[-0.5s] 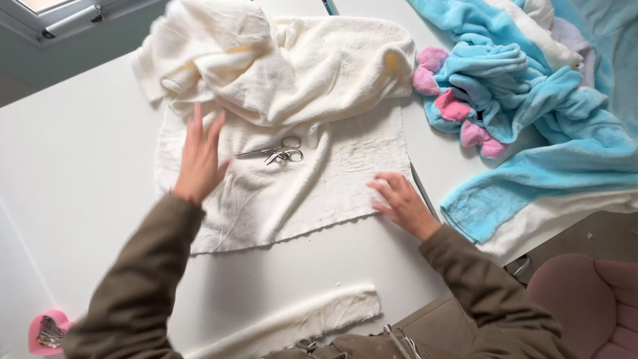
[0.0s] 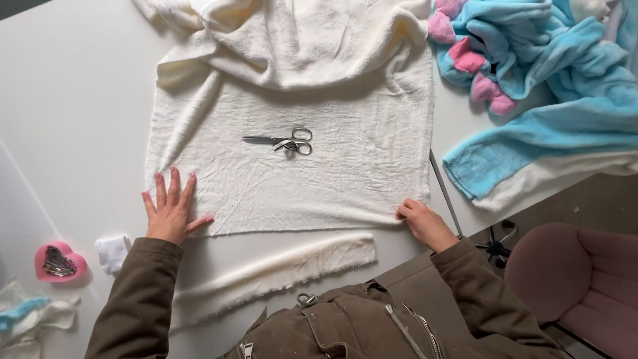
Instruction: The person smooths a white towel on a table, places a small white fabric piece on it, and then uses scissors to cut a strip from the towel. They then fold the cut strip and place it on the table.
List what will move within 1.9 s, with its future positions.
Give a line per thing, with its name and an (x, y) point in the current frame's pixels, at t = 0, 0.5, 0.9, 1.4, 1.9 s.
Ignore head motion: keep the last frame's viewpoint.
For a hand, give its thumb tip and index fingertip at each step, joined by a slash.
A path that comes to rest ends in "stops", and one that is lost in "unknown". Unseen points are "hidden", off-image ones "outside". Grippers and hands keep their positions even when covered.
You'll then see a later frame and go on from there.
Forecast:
large white towel: (294, 135) (285, 226) (264, 256) stops
long white fabric strip: (274, 274) (274, 274) (270, 276) (292, 213) (274, 212)
left hand: (214, 224)/(195, 178) (192, 314)/(177, 285) (168, 355)/(150, 343) (136, 267)/(128, 260) (199, 251)/(200, 234)
right hand: (410, 222)/(401, 218) (390, 261)/(386, 257) (355, 292)/(354, 276) (410, 241)/(413, 234) (390, 244)/(392, 229)

